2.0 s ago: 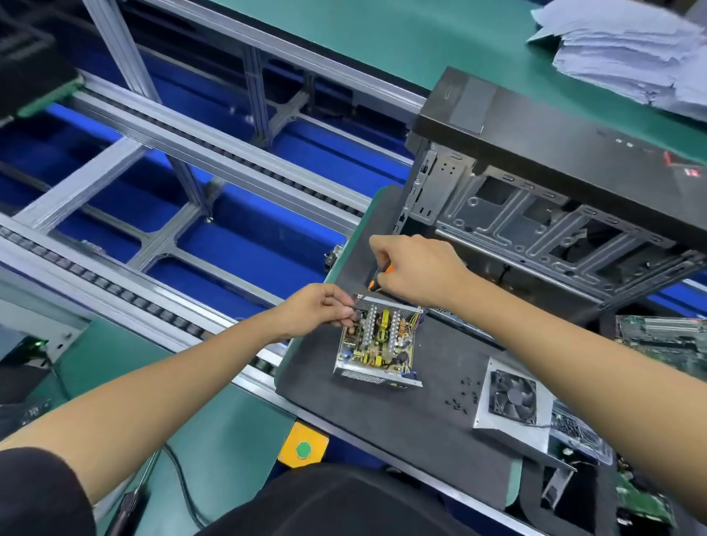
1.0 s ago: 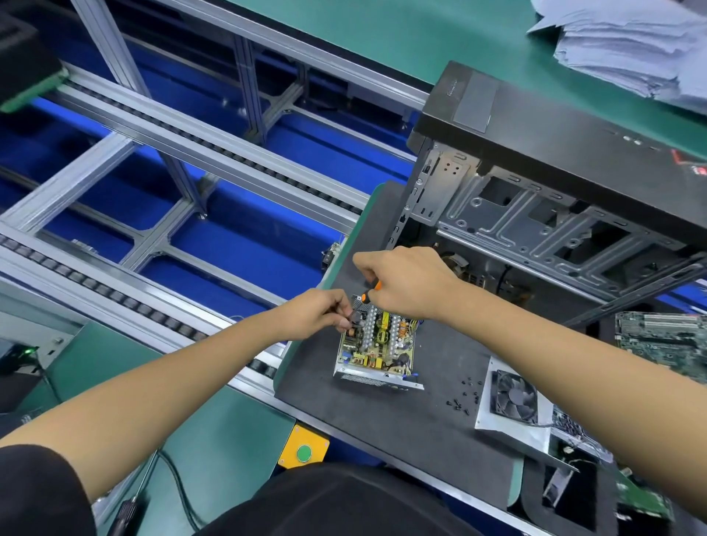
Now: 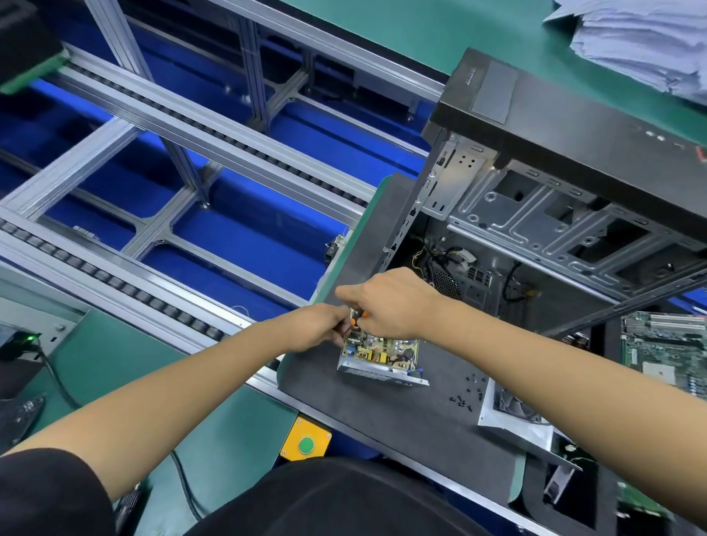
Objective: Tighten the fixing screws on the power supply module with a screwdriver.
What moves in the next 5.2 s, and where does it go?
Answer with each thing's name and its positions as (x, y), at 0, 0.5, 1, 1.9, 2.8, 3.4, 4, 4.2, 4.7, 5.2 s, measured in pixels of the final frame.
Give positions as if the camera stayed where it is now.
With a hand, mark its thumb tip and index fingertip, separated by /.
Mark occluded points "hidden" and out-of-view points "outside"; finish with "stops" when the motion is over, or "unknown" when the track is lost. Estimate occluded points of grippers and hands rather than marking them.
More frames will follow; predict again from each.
orange and black screwdriver: (358, 315) (357, 327) (349, 332) (345, 336) hidden hidden (351, 333) stops
left hand: (335, 333)/(339, 333) (327, 351)/(332, 337) (328, 349)/(336, 338) (346, 351)/(342, 344) (342, 343)/(335, 342) (347, 346)/(345, 339) (353, 355)/(347, 331) (353, 350)/(357, 339) (361, 351)/(358, 337) (356, 349)/(350, 337)
right hand: (366, 311)/(364, 304) (362, 324)/(360, 316) (354, 328)/(351, 320) (340, 328)/(337, 325) (332, 338)/(326, 322) (337, 331)/(337, 320) (343, 330)/(349, 316) (344, 341)/(342, 328) (343, 336)/(348, 317) (346, 337)/(351, 316)

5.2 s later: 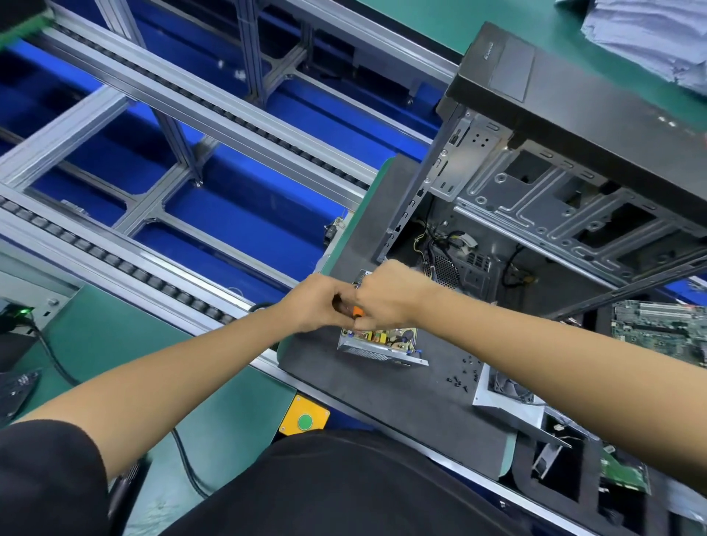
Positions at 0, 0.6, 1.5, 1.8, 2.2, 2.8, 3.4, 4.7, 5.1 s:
orange and black screwdriver: (357, 312) (355, 312) (353, 312) (351, 313) (350, 313) (529, 331) (585, 386) (558, 357) (542, 350)
left hand: (358, 328)/(353, 316) (357, 333)/(360, 315) (356, 334)/(352, 316) (355, 325)/(347, 312) (336, 319)/(340, 319) (470, 339)/(468, 316) (471, 361)/(469, 355) (465, 341)/(472, 339) (465, 329)/(469, 331)
right hand: (349, 316)/(354, 296) (352, 321)/(345, 303) (350, 311)/(350, 301) (347, 314)/(341, 298) (345, 316)/(344, 305) (538, 335)/(542, 327) (587, 388)/(597, 389) (573, 367)/(573, 364) (553, 360)/(560, 359)

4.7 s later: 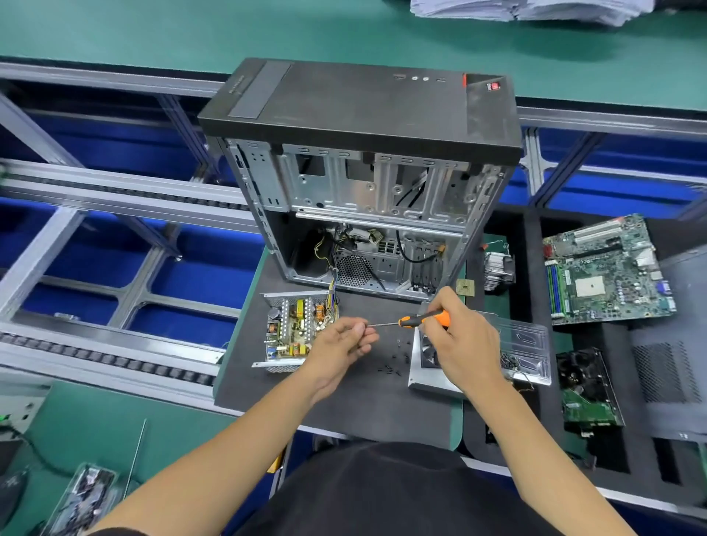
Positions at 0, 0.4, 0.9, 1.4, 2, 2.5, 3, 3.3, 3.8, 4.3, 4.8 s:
orange and black screwdriver: (418, 319) (401, 318) (376, 317) (352, 325) (356, 321) (347, 323) (344, 325) (341, 325) hidden hidden hidden
small black screw: (368, 326) (356, 320) (332, 323) hidden hidden hidden hidden hidden hidden hidden hidden
left hand: (361, 330)/(367, 326) (352, 319)/(359, 320) (313, 302)/(322, 311) (333, 346)/(329, 331) (329, 353)/(326, 353) (331, 354)/(327, 351) (331, 354)/(327, 352) (331, 354)/(325, 343) (328, 350)/(321, 343) (334, 348)/(332, 335) (338, 348)/(335, 332)
right hand: (431, 325)/(434, 322) (414, 325)/(419, 321) (388, 322)/(393, 318) (362, 328)/(365, 321) (364, 324)/(368, 317) (349, 321)/(354, 316) (348, 324)/(350, 315) (340, 325)/(344, 316) (320, 337)/(304, 309) (315, 330)/(319, 324) (314, 332)/(318, 318)

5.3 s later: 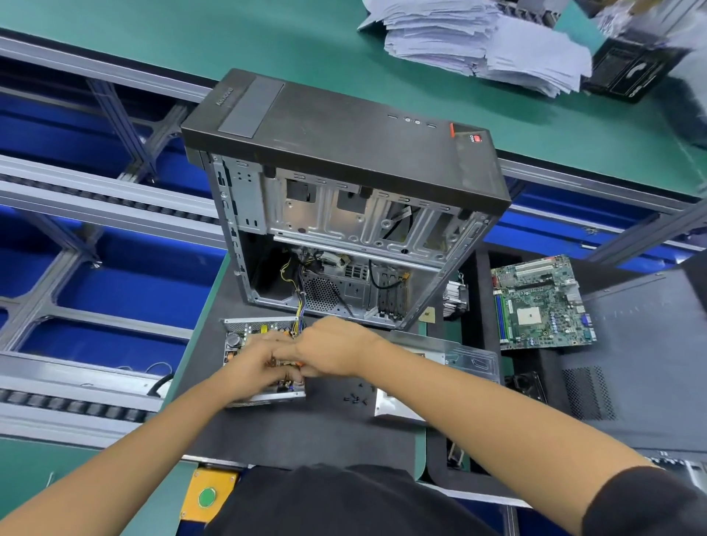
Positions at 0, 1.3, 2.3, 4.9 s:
left hand: (301, 383)/(308, 373) (298, 373)/(302, 362) (304, 379)/(302, 367) (296, 367)/(294, 362)
right hand: (296, 360)/(286, 349) (296, 356)/(289, 360) (293, 370)/(282, 365) unknown

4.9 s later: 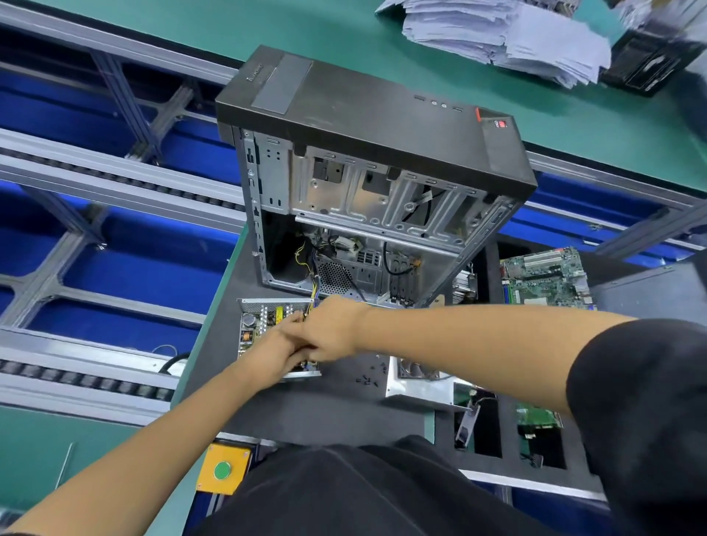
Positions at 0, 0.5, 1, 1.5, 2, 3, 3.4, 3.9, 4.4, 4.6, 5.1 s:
orange and black screwdriver: hidden hidden hidden hidden hidden (388, 349) (416, 354) (428, 351) (423, 346) (419, 340) (399, 318)
left hand: (311, 347)/(309, 342) (313, 348)/(304, 356) (327, 364)/(319, 361) (313, 352)/(320, 353) (305, 347)/(308, 344) (309, 349)/(319, 349) (366, 381)/(369, 363) (378, 348)/(381, 344) (376, 351)/(381, 351) (377, 343)/(376, 342) (355, 332)/(352, 330)

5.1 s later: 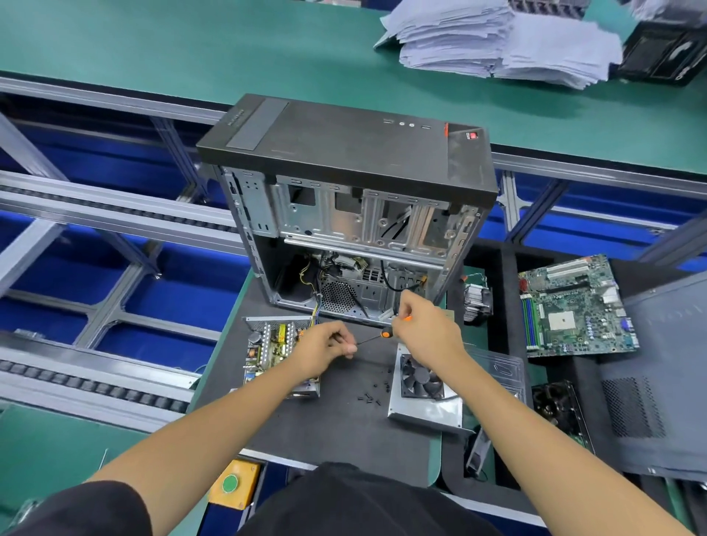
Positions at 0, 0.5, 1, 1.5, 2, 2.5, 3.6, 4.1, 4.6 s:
orange and black screwdriver: (387, 334) (380, 332) (370, 337) (368, 332) (369, 329) (366, 337) (372, 332) stops
small black screw: (355, 345) (354, 345) (350, 355) (342, 350) (338, 348) (340, 354) (342, 348) stops
left hand: (353, 349)/(350, 348) (351, 349)/(349, 344) (350, 362)/(347, 350) (342, 358)/(339, 339) (337, 358)/(337, 349) (338, 361)/(338, 357) (338, 297)/(323, 318) (341, 317)/(310, 325) (343, 318)/(316, 328)
right hand: (405, 324)/(407, 321) (398, 322)/(398, 317) (377, 336)/(379, 324) (379, 330)/(380, 322) (383, 327)/(383, 320) (377, 335)/(375, 325) (381, 330)/(384, 319) stops

